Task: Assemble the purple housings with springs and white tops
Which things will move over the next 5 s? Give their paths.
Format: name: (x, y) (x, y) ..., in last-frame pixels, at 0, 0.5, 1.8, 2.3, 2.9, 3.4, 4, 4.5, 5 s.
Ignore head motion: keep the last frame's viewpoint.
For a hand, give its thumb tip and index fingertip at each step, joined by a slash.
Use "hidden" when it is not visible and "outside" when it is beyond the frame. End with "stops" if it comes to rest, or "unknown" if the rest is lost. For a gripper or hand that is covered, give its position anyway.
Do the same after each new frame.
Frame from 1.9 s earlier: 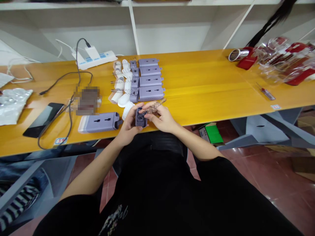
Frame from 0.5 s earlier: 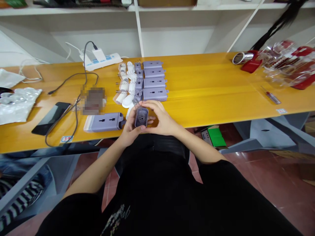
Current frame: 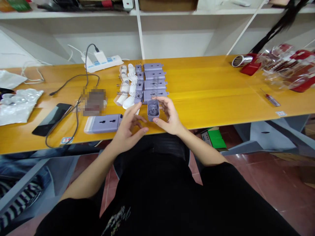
short purple end cap: (154, 109) (161, 112) (179, 101) (178, 102) (163, 110) (158, 117) (165, 111) (173, 109) (165, 117)
long purple housing with capped roller: (104, 123) hidden (124, 116) (125, 116) (127, 119) (132, 122) (130, 122) (123, 122) (130, 123)
right hand: (151, 121)/(153, 99) (158, 123)/(156, 101) (168, 117)/(172, 87) (178, 117)/(176, 91) (161, 125)/(160, 99) (158, 132)/(154, 110) (164, 128)/(164, 101) (173, 129)/(172, 91) (160, 142)/(163, 102)

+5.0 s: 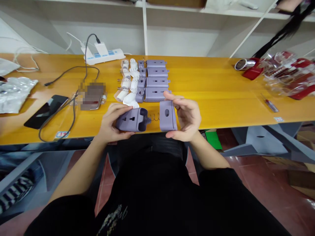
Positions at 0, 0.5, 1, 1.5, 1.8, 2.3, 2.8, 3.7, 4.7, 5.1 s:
short purple end cap: (167, 116) (157, 117) (156, 117) (157, 117) (156, 118) (156, 118) (157, 119) (156, 119) stops
long purple housing with capped roller: (131, 121) (132, 119) (133, 119) (133, 119) (134, 119) (134, 119) (134, 119) (137, 121) stops
left hand: (136, 132)/(131, 108) (139, 129)/(134, 107) (139, 129)/(136, 108) (139, 128)/(137, 108) (140, 129)/(137, 108) (140, 129)/(137, 107) (141, 129)/(139, 108) (141, 129)/(144, 111) stops
right hand: (161, 141)/(167, 100) (154, 137)/(154, 105) (154, 134)/(155, 106) (155, 132)/(155, 107) (155, 132)/(154, 109) (155, 133)/(153, 111) (154, 133)/(155, 114) (153, 134)/(154, 115) (148, 132)/(145, 112) (147, 132)/(144, 112)

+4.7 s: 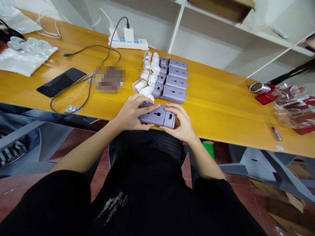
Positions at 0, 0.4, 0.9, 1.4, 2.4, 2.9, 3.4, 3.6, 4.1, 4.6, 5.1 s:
short purple end cap: (170, 119) (169, 120) (168, 120) (179, 117) (176, 116) (181, 118) (179, 127) (179, 132) (177, 134) (178, 123) (178, 119)
long purple housing with capped roller: (151, 115) (151, 115) (152, 115) (155, 111) (155, 111) (159, 116) (156, 121) (153, 124) (149, 124) (158, 118) (159, 114)
white oval plate: (150, 98) (150, 98) (150, 98) (150, 98) (150, 98) (150, 98) (150, 98) (149, 99) (162, 108) (166, 107) (170, 105)
left hand: (152, 123)/(160, 106) (152, 123)/(160, 106) (153, 124)/(160, 107) (144, 126)/(145, 90) (149, 106)/(146, 99) (153, 130)/(152, 105) (150, 132)/(150, 110) (145, 138)/(149, 111) (139, 137)/(147, 109) (153, 127)/(151, 107) (154, 124)/(153, 104)
right hand: (158, 129)/(162, 109) (158, 129)/(162, 108) (157, 129)/(160, 108) (164, 129)/(172, 110) (173, 114)/(171, 104) (175, 113)/(173, 109) (167, 107)/(162, 102) (153, 106)/(145, 108) (158, 111)/(156, 108) unknown

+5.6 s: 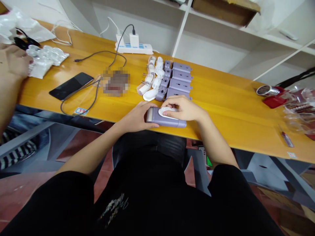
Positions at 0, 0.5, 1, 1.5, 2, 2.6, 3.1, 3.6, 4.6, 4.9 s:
short purple end cap: (182, 123) (182, 124) (182, 125) (181, 126) hidden hidden hidden (234, 89) stops
long purple housing with capped roller: (162, 118) (162, 118) (161, 118) (161, 118) (161, 117) (205, 118) (213, 87) (222, 85) stops
white oval plate: (168, 112) (168, 114) (165, 115) (164, 114) (165, 114) (212, 116) (218, 84) (226, 81) stops
long purple housing: (178, 94) (178, 94) (178, 94) (178, 94) (178, 94) (178, 94) (178, 94) (178, 94) (184, 104) (186, 106)
left hand: (159, 127)/(158, 108) (159, 127)/(158, 108) (159, 127)/(158, 108) (159, 127)/(158, 108) (160, 127)/(159, 107) (156, 121)/(158, 101) (155, 122)/(162, 111) (155, 121)/(160, 109) (148, 86)/(150, 81) (158, 89)/(157, 86)
right hand: (162, 114)/(162, 111) (163, 117)/(161, 114) (161, 117)/(159, 114) (158, 116)/(157, 114) (157, 118)/(155, 109) (209, 123)/(203, 110) (220, 91)/(216, 82) (191, 84)/(189, 80) (179, 109)/(183, 106) (179, 115)/(179, 103)

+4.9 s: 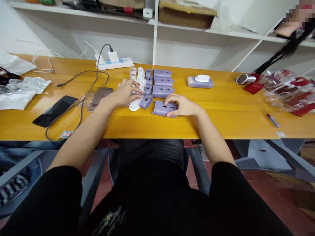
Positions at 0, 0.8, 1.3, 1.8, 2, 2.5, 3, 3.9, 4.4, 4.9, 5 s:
long purple housing: (165, 109) (163, 113) (161, 115) (162, 115) (161, 115) (162, 115) (163, 115) (161, 113) (159, 115) stops
white roller head: (130, 99) (128, 106) (128, 112) (131, 115) (130, 115) (147, 115) stops
translucent pink cap: hidden (124, 107) (124, 111) (128, 116) (127, 116) (123, 114) (117, 108) stops
left hand: (142, 97)/(142, 94) (129, 108)/(124, 101) (131, 120)/(125, 106) (134, 125)/(132, 109) (133, 124)/(134, 107) (128, 127)/(129, 104) (149, 120)/(150, 112) (149, 119)/(147, 113) stops
right hand: (166, 118)/(164, 107) (165, 123)/(162, 111) (164, 124)/(160, 113) (164, 124)/(160, 113) (164, 125)/(160, 113) (164, 124)/(160, 113) (166, 125)/(160, 111) (161, 124)/(156, 105) (159, 123)/(154, 107) stops

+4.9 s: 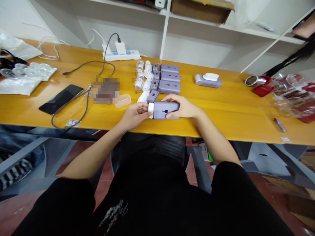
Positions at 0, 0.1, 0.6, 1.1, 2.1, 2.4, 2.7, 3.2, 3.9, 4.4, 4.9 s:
left hand: (155, 116)/(151, 110) (155, 115)/(151, 110) (156, 115)/(151, 110) (156, 115)/(151, 109) (156, 115)/(151, 108) (155, 115)/(152, 108) (154, 114)/(153, 108) (154, 115)/(151, 108) (155, 115)/(149, 106) (155, 111)/(151, 103) (155, 112)/(152, 102)
right hand: (165, 120)/(161, 103) (165, 120)/(161, 104) (166, 121)/(162, 104) (165, 121)/(162, 105) (165, 120)/(161, 103) (165, 120)/(162, 103) (165, 120)/(162, 103) (164, 121)/(161, 103) (166, 121)/(161, 103) (166, 115)/(161, 104) (166, 113)/(162, 104)

